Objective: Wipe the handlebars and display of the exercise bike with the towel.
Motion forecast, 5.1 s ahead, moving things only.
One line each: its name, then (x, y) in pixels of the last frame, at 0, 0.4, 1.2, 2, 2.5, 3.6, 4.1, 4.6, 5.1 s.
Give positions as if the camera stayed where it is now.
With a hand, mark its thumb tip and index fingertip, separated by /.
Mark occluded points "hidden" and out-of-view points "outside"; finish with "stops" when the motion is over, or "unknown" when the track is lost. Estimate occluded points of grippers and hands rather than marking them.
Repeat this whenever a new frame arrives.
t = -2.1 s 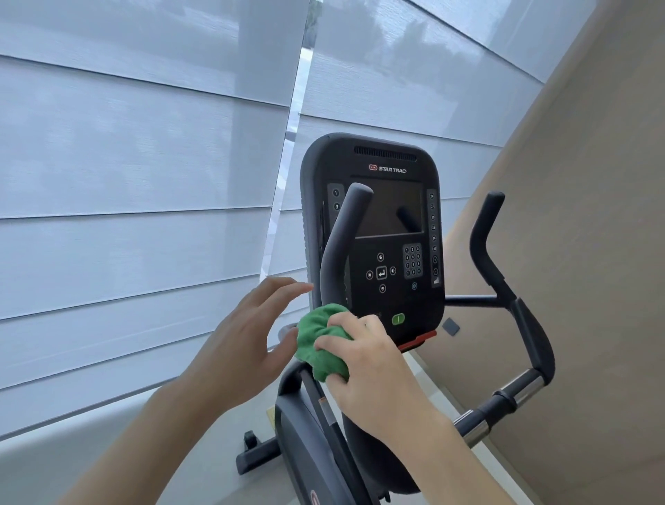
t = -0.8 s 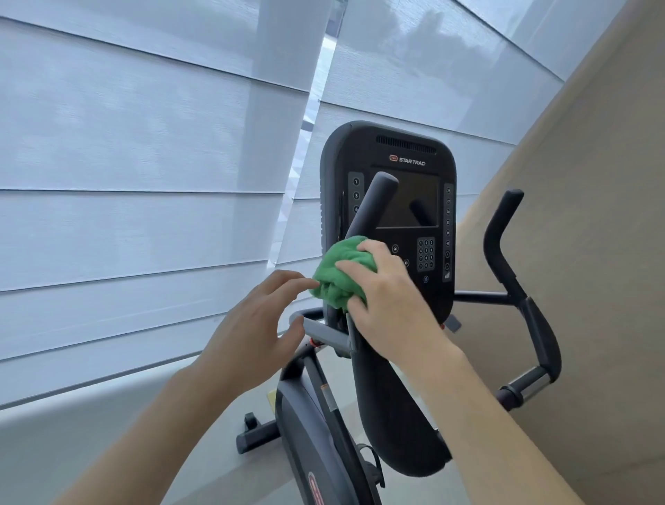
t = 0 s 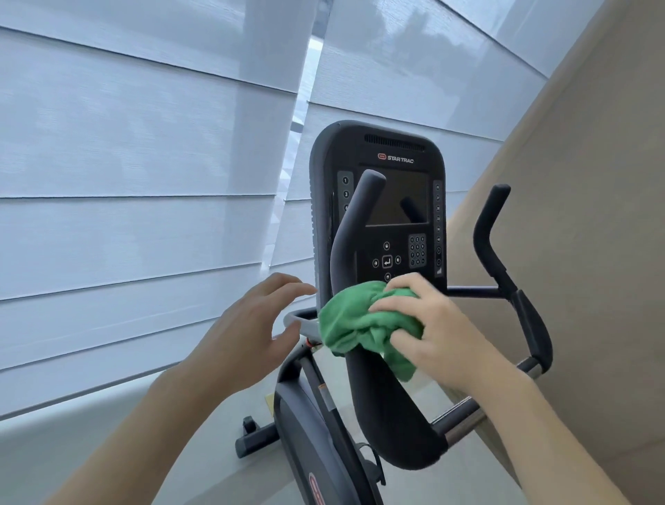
green towel: (369, 323) (436, 224) (383, 204) (413, 234) (365, 269) (364, 295) (364, 308) (402, 388) (447, 424)
left hand: (295, 317)/(317, 288) (332, 278)/(355, 249) (350, 256)/(363, 197) (373, 326)/(364, 256) (374, 322)/(362, 273) (340, 361)/(336, 314) (330, 386)/(340, 347) (362, 427)/(377, 393) (432, 432)/(446, 404)
right hand: (398, 329)/(373, 313) (454, 234)/(453, 198) (380, 237)/(385, 196) (422, 233)/(420, 202) (376, 271)/(371, 234) (364, 326)/(352, 288) (370, 345)/(356, 310) (418, 434)/(400, 387) (462, 458)/(437, 425)

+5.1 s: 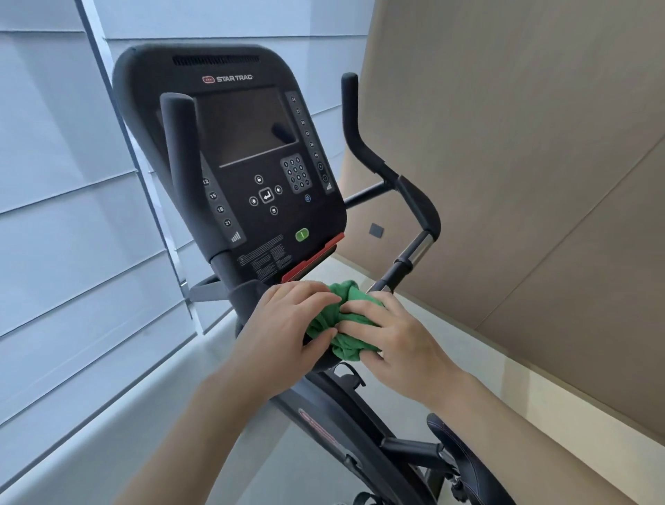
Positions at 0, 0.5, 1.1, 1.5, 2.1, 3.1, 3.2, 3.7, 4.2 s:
green towel: (346, 318) (413, 245) (395, 274) (388, 347) outside outside outside outside outside
left hand: (330, 330)/(337, 302) (384, 318)/(390, 290) (377, 315)/(379, 294) (382, 405)/(385, 363) outside outside outside outside outside
right hand: (365, 339)/(338, 323) (436, 265)/(417, 249) (403, 295)/(389, 276) (410, 379)/(385, 353) outside outside outside outside outside

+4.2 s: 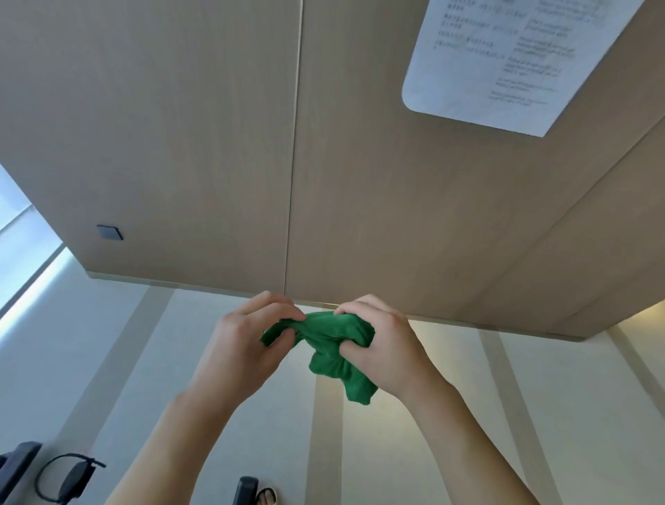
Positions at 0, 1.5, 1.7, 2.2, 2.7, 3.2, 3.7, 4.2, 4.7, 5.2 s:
green towel: (332, 345) (110, 186) (35, 190) outside outside outside outside outside outside outside
left hand: (287, 329)/(299, 321) (39, 227)/(24, 211) outside outside outside outside outside outside outside outside
right hand: (350, 345)/(335, 321) (114, 173)/(94, 162) (38, 173)/(11, 161) outside outside outside outside outside outside outside

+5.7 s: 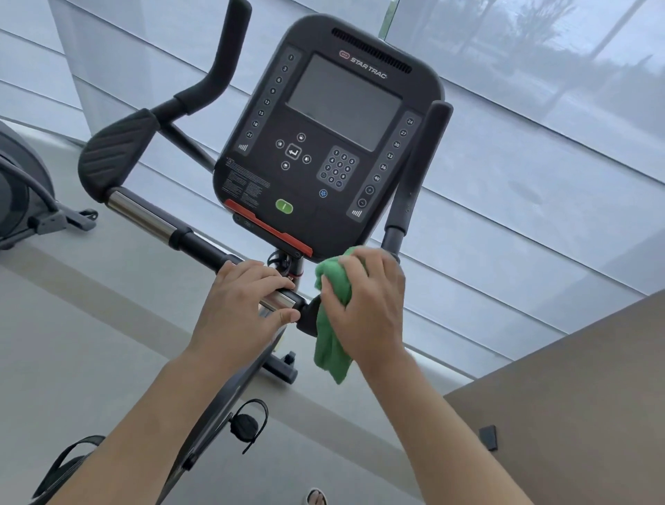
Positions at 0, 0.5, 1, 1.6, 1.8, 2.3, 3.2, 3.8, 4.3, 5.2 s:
green towel: (338, 307) (339, 294) (336, 307) (334, 309) (348, 312) (360, 285) (344, 272) (347, 303) (345, 283) (351, 297)
left hand: (297, 314)/(291, 286) (297, 314)/(289, 287) (296, 315)/(289, 287) (298, 312)/(290, 286) (297, 313)/(291, 287) (296, 317)/(291, 289) (296, 316)/(290, 288) (295, 315)/(289, 288) (295, 316)/(289, 288) (288, 297)/(290, 277)
right hand: (331, 277)/(340, 271) (326, 312)/(332, 290) (331, 291)/(333, 271) (325, 310)/(332, 290) (355, 290)/(359, 271) (353, 276)/(351, 254) (339, 246)/(337, 236) (353, 309)/(345, 280) (346, 308)/(338, 279) (365, 310)/(353, 278)

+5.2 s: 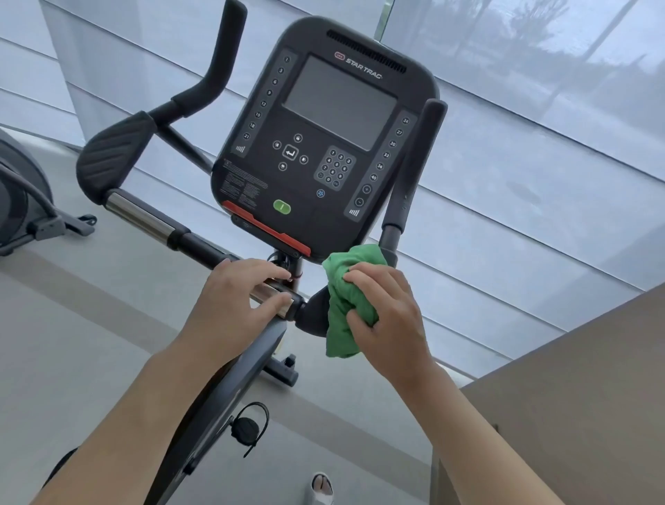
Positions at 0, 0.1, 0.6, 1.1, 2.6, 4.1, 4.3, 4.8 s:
green towel: (349, 295) (361, 296) (446, 215) (467, 106) (414, 123) (422, 127) (424, 135) (410, 222)
left hand: (286, 295)/(288, 275) (291, 283)/(296, 264) (368, 226)/(379, 211) (393, 208)/(400, 191) (379, 232)/(382, 220) (377, 232)/(381, 216) (377, 233)/(382, 217) (375, 240)/(381, 223)
right hand: (362, 307)/(350, 276) (376, 298)/(366, 270) (467, 208)/(462, 176) (487, 99)/(490, 58) (408, 97)/(405, 85) (435, 120)/(454, 83) (431, 144)/(453, 107) (422, 237)/(412, 206)

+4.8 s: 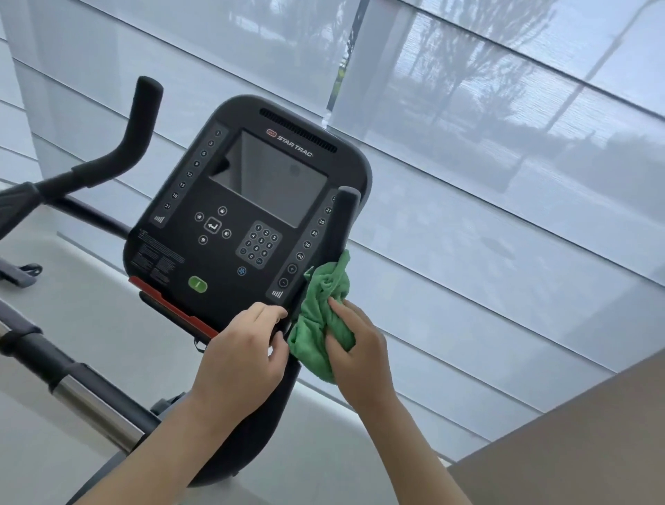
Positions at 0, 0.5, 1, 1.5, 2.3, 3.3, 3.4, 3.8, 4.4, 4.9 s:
green towel: (321, 318) (364, 224) (337, 274) (343, 365) (310, 263) (307, 368) (330, 359) (284, 341) (276, 348) (287, 343)
left hand: (278, 340)/(286, 319) (275, 338)/(282, 320) (271, 332)/(280, 316) (271, 336)/(281, 319) (264, 333)/(272, 318) (245, 335)/(240, 353) (250, 339)/(245, 353) (246, 339)/(234, 348) (238, 336)/(231, 336) (247, 339)/(252, 337)
right hand: (334, 337)/(325, 299) (379, 223)/(377, 184) (336, 303)/(322, 259) (359, 364)/(332, 323) (315, 283)/(296, 272) (328, 386)/(286, 358) (343, 363)/(308, 335) (277, 362)/(264, 345) (276, 332)/(272, 334) (299, 341)/(288, 329)

